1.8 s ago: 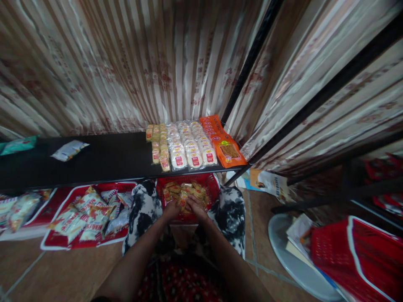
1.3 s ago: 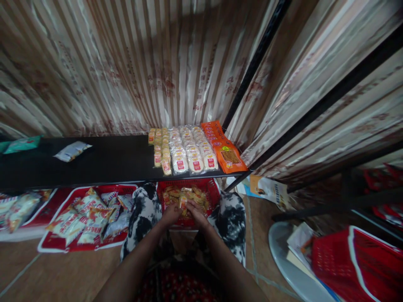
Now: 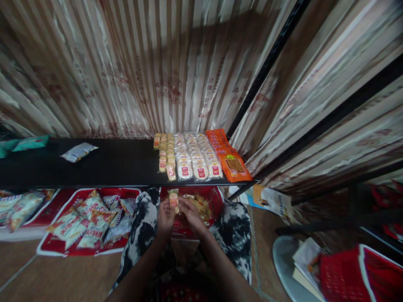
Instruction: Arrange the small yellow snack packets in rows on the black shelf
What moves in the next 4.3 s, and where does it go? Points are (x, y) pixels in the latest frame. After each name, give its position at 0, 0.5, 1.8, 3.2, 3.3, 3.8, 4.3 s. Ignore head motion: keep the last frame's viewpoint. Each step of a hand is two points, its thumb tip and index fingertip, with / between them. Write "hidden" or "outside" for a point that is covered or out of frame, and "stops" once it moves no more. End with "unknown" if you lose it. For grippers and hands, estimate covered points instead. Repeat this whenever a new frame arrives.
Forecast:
small yellow snack packet with red label: (174, 200) (167, 196) (154, 184) (149, 176) (149, 176) (148, 173) (148, 169)
left hand: (174, 207)/(170, 203) (169, 203)/(165, 201) (154, 190)/(152, 188) (147, 183)/(146, 180) (146, 182)/(146, 180) (145, 177)/(146, 178) (145, 172)/(146, 173)
right hand: (178, 204)/(175, 198) (171, 198)/(170, 197) (159, 187)/(159, 188) (154, 181)/(152, 181) (154, 180)/(151, 180) (153, 178)/(149, 178) (152, 173)/(149, 174)

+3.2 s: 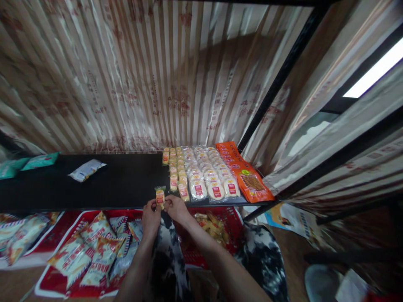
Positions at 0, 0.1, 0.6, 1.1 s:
small yellow snack packet with red label: (160, 197) (159, 197) (159, 194) (158, 189)
left hand: (157, 205)/(156, 201) (157, 204)/(156, 201) (155, 198)/(156, 198) (156, 193)/(156, 193)
right hand: (166, 203)/(163, 203) (165, 202)/(162, 202) (164, 199)/(159, 200) (163, 194)/(160, 195)

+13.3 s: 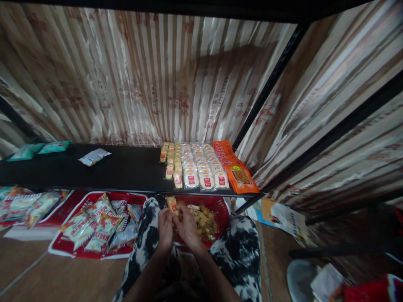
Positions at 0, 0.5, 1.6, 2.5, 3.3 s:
small yellow snack packet with red label: (173, 205) (171, 202) (164, 194) (156, 187) (157, 173)
left hand: (171, 212)/(169, 210) (169, 208)/(167, 206) (163, 200)/(160, 198) (155, 193)/(153, 191) (154, 183)/(154, 179)
right hand: (176, 215)/(175, 210) (174, 213)/(173, 205) (168, 202)/(166, 196) (161, 195)/(158, 191) (157, 183)/(152, 182)

